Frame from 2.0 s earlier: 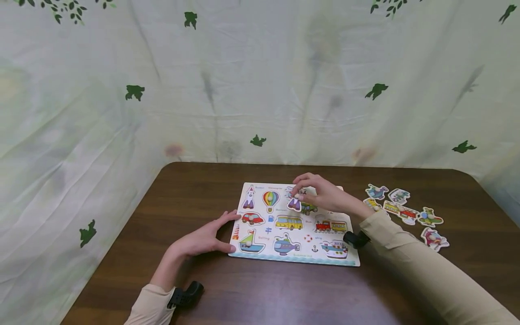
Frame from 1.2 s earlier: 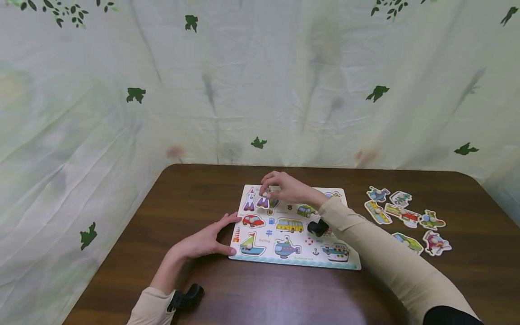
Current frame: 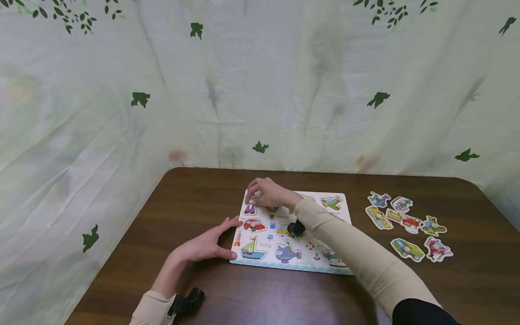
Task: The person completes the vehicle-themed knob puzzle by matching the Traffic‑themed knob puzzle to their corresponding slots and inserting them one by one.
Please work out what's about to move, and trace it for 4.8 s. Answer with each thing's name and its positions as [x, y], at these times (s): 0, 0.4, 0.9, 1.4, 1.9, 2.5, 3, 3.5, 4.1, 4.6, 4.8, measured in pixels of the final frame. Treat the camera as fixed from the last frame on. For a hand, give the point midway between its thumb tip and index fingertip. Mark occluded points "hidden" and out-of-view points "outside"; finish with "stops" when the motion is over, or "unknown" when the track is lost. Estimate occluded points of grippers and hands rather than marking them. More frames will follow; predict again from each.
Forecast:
right hand: [242, 202] [242, 202] [248, 194] [263, 195] [297, 202] [338, 206] [364, 212] [371, 215] [369, 217] stops

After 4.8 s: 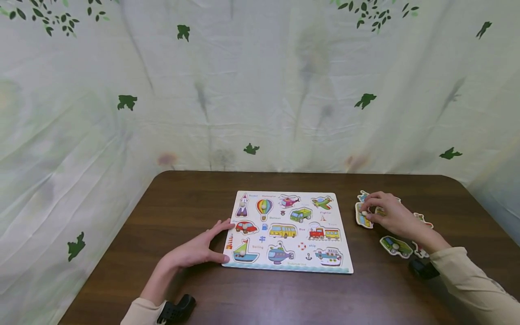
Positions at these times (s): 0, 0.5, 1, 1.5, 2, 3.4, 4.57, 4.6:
yellow bus puzzle piece: [365, 215] [359, 216] [354, 215] [345, 220] [332, 223] [298, 229] [283, 230] [283, 230]
right hand: [357, 215] [352, 216] [346, 216] [337, 220] [325, 223] [292, 231] [276, 230] [276, 230]

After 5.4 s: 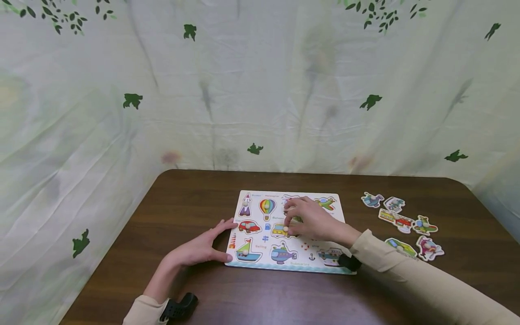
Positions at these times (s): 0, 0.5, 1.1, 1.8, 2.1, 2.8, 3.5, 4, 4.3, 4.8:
blue submarine puzzle piece: [372, 200] [372, 200] [372, 200] [372, 200] [372, 200] [372, 200] [371, 199] [371, 198] [372, 196] [362, 196]
right hand: [279, 229] [287, 226] [309, 223] [336, 216] [348, 209] [363, 198] [364, 197] [363, 197] [363, 195] [353, 195]

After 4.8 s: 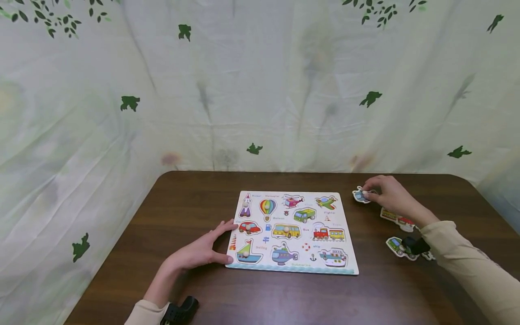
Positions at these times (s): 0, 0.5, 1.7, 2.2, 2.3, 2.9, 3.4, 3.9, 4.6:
blue submarine puzzle piece: [363, 195] [356, 198] [332, 223] [324, 226] [322, 228] [313, 234] [304, 239] [292, 246] [282, 255]
right hand: [355, 194] [348, 198] [326, 224] [319, 228] [318, 229] [309, 236] [300, 242] [287, 248] [275, 255]

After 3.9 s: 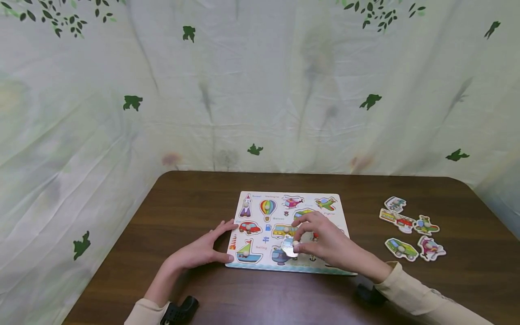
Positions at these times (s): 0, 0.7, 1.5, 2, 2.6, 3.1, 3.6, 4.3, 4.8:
blue submarine puzzle piece: [292, 246] [282, 254] stops
right hand: [287, 248] [275, 254] [292, 246] [326, 246] [358, 242] [381, 235] [388, 238] [394, 251] [392, 252]

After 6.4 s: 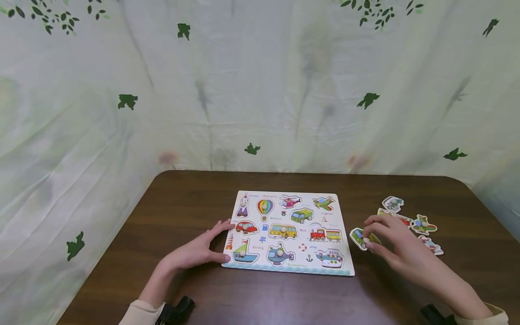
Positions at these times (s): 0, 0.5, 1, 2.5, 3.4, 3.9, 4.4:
green truck puzzle piece: [364, 239] [348, 227] [329, 219] [302, 214] stops
right hand: [357, 244] [340, 229] [323, 221] [295, 215] [294, 216] [293, 218] [302, 213]

